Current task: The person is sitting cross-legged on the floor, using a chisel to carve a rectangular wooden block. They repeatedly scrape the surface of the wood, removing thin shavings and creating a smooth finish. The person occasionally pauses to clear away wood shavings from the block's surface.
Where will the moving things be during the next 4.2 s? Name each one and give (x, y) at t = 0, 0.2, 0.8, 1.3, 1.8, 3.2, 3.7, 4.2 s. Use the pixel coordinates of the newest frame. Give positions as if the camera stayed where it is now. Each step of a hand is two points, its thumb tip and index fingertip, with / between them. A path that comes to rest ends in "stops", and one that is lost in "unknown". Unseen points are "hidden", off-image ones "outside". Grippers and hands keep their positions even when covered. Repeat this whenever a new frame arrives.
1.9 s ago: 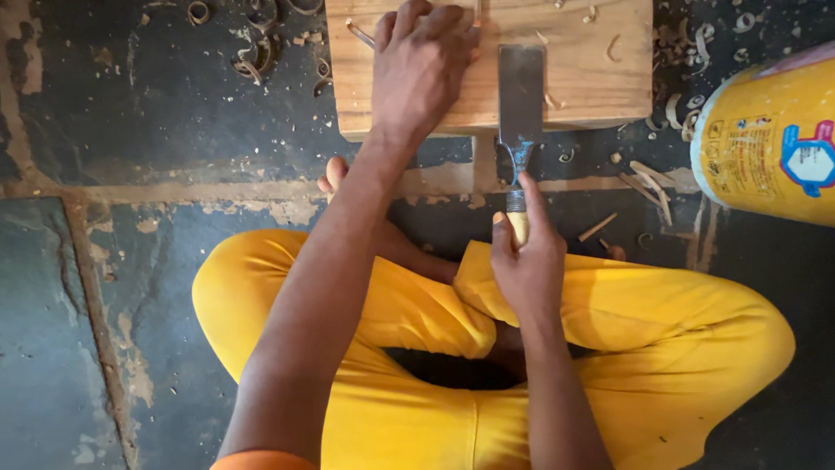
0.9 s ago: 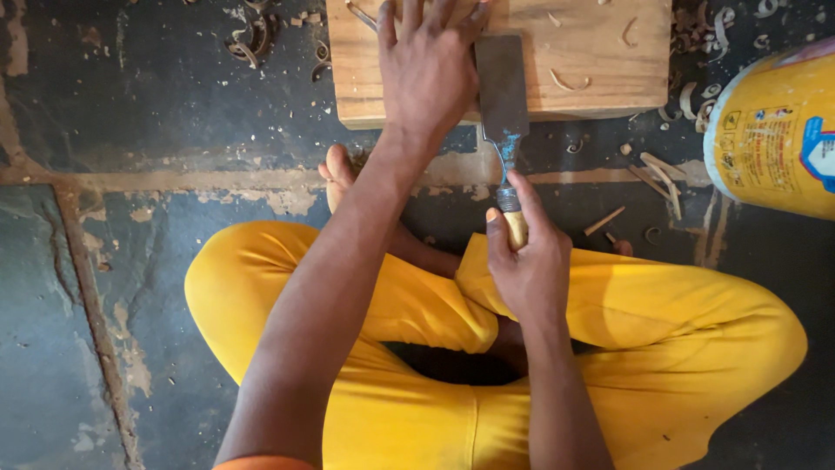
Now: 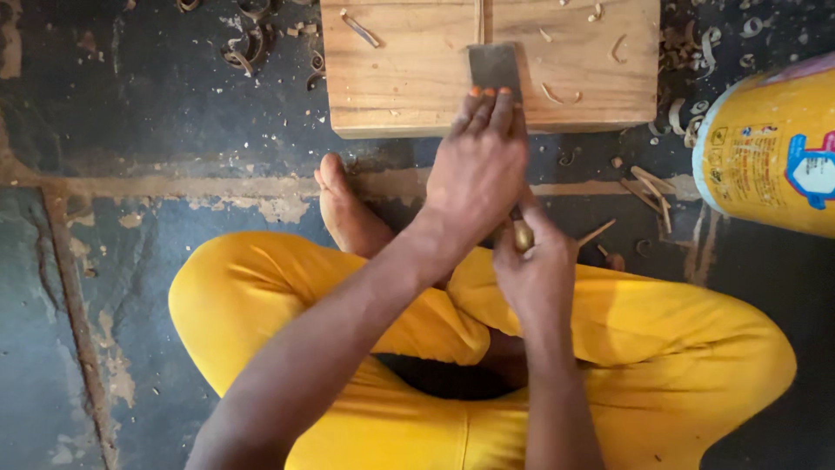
wide chisel with wooden handle: (505, 144) (503, 139) (495, 80) (542, 152) (522, 149) (500, 145) (500, 143) (485, 94)
small thin wooden strip: (480, 20) (480, 20) (480, 8) outside (490, 2) hidden hidden hidden
left hand: (503, 141)/(505, 94) (505, 140)/(509, 95) (477, 100)/(489, 38) (461, 63)/(480, 28) (470, 45)/(478, 27) (452, 51)/(482, 16) (460, 57)/(482, 17) (487, 98)/(488, 74)
right hand: (505, 218)/(516, 181) (498, 214)/(511, 176) (480, 146)/(496, 114) (523, 217)/(548, 184) (506, 222)/(528, 179) (492, 217)/(510, 176) (492, 213)/(508, 171) (460, 180)/(478, 155)

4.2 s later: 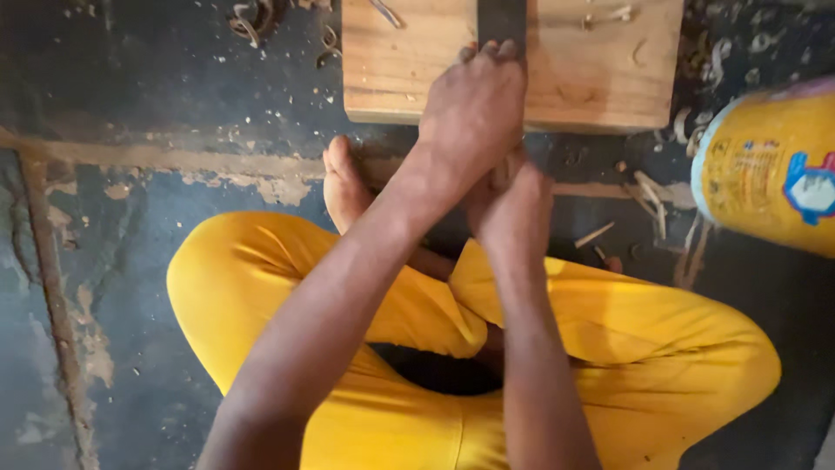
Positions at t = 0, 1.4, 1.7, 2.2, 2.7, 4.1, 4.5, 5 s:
wide chisel with wooden handle: (504, 91) (535, 162) (524, 161) (519, 149) (520, 148) (518, 148) (513, 123) (520, 97)
left hand: (505, 95)/(507, 71) (498, 44)/(512, 30) (481, 46)/(504, 31) (480, 60)/(503, 33) (477, 54)/(500, 31) unknown
right hand: (473, 175)/(491, 152) (516, 230)/(537, 195) (506, 230)/(527, 192) (505, 218)/(525, 180) (505, 217)/(526, 177) (508, 211)/(523, 174) (504, 197)/(516, 159) (503, 156)/(524, 123)

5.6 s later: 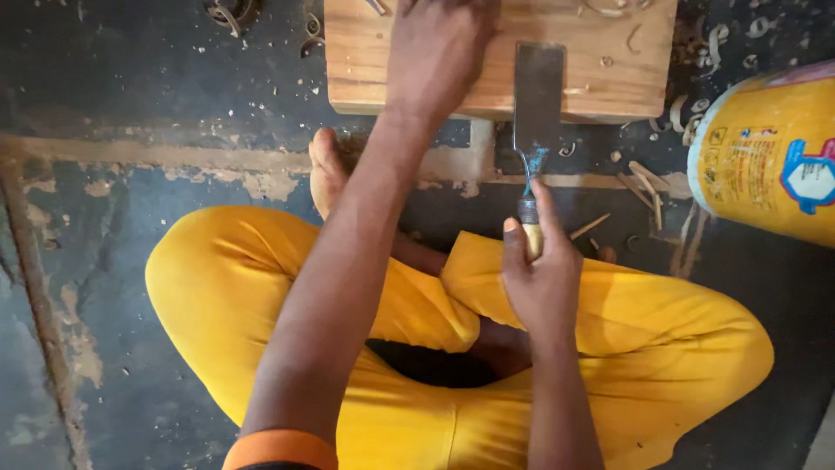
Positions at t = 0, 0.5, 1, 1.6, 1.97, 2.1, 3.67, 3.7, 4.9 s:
wide chisel with wooden handle: (534, 151) (529, 143) (511, 136) (514, 130) (521, 119) (519, 119) (512, 131) (510, 132) (537, 90)
left hand: (488, 19)/(486, 14) (491, 19)/(479, 6) (464, 33)/(481, 16) (469, 29)/(483, 14) unknown
right hand: (512, 220)/(538, 180) (504, 214)/(530, 172) (495, 210)/(514, 169) (502, 201)/(519, 162) (515, 188)/(528, 155) (512, 184)/(525, 150) (500, 200)/(514, 165) (498, 199)/(512, 164) (511, 159)/(536, 119)

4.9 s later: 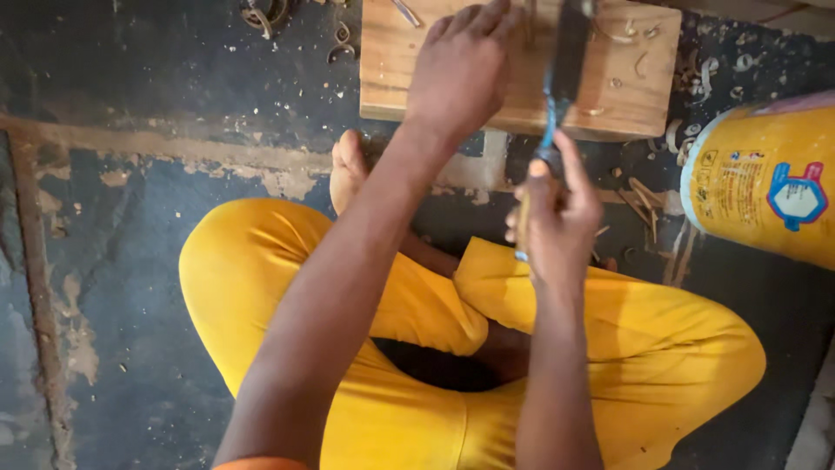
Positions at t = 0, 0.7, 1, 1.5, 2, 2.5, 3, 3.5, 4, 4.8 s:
wide chisel with wooden handle: (557, 103) (558, 145) (545, 151) (530, 138) (525, 136) (521, 133) (518, 111) (519, 94) (571, 120) (554, 144)
small thin wooden strip: (530, 22) (530, 22) (530, 22) (530, 22) (530, 22) (530, 22) (530, 22) (530, 22) (530, 22) outside
left hand: (494, 56)/(519, 1) (506, 42)/(516, 22) (500, 37)/(518, 14) (484, 44)/(517, 8) (482, 43)/(514, 9) (486, 47)/(509, 19) (521, 108)/(521, 77) (523, 98)/(520, 54) (449, 25)/outside (504, 39)/(517, 11)
right hand: (530, 167)/(553, 131) (529, 215)/(558, 173) (524, 220)/(547, 182) (510, 207)/(535, 167) (506, 206)/(527, 167) (506, 207)/(524, 168) (503, 199)/(520, 157) (500, 158)/(514, 114) (536, 187)/(566, 148) (528, 216)/(553, 172)

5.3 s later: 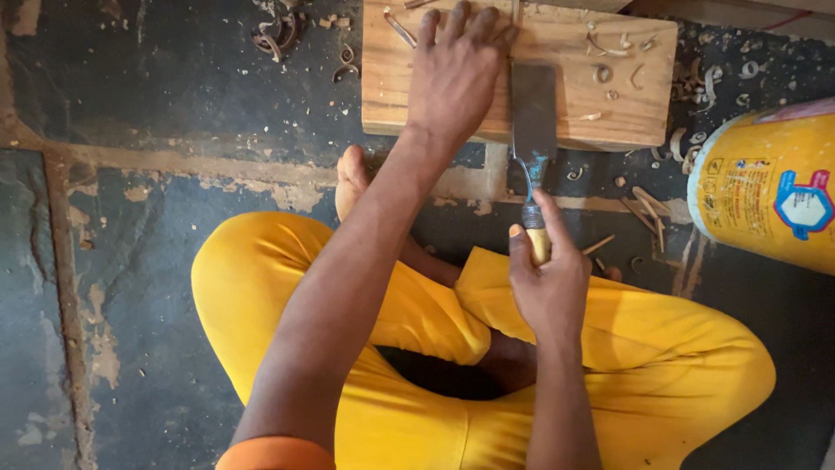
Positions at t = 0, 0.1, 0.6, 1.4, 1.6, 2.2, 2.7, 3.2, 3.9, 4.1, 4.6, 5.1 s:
wide chisel with wooden handle: (535, 159) (531, 157) (524, 155) (511, 122) (511, 109) (560, 143) (547, 163) (539, 163) (518, 157) (519, 156) (518, 155) (517, 150)
left hand: (479, 57)/(510, 25) (479, 61)/(511, 25) (476, 64)/(514, 22) (507, 107)/(511, 53) (510, 106)/(516, 40) (495, 80)/(523, 42) (500, 65)/(510, 42) (475, 58)/(508, 40) (473, 67)/(507, 35) (474, 66)/(507, 36) (474, 67)/(506, 35) (482, 65)/(507, 33)
right hand: (518, 232)/(537, 192) (515, 233)/(534, 192) (510, 230)/(527, 188) (495, 185)/(510, 140) (493, 171)/(512, 123) (533, 217)/(557, 175) (522, 225)/(546, 192) (520, 230)/(540, 192) (504, 228)/(523, 188) (505, 226)/(524, 186) (506, 227)/(523, 187) (505, 218)/(523, 177)

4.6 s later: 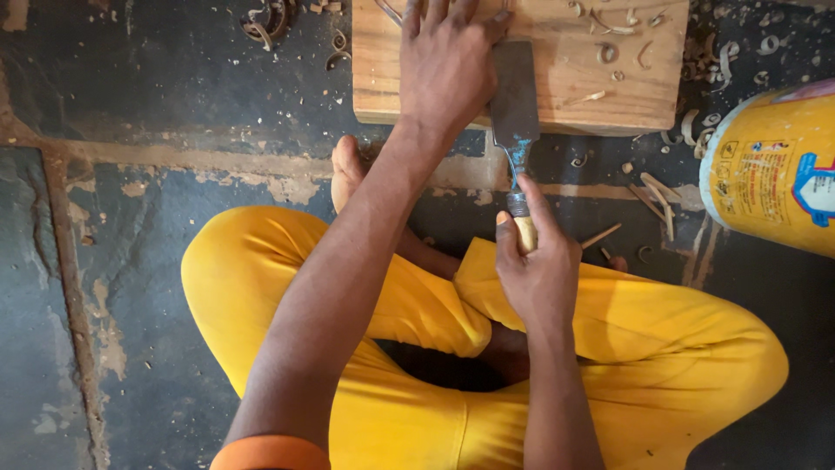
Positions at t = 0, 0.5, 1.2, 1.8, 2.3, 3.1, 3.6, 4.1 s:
wide chisel with wooden handle: (517, 141) (515, 136) (507, 79) (545, 141) (546, 154) (531, 155) (540, 155) (572, 152)
small thin wooden strip: (506, 8) hidden hidden outside outside (512, 3) outside outside
left hand: (471, 48)/(505, 13) (479, 46)/(506, 10) (513, 60)/(525, 19) (487, 50)/(506, 16) (483, 45)/(509, 18) (485, 38)/(511, 10) (509, 114)/(505, 4) (478, 136)/(503, 2)
right hand: (504, 217)/(522, 175) (502, 207)/(522, 164) (485, 156)/(496, 118) (518, 213)/(544, 172) (516, 221)/(542, 182) (510, 231)/(534, 188) (521, 226)/(541, 188) (547, 226)/(567, 191)

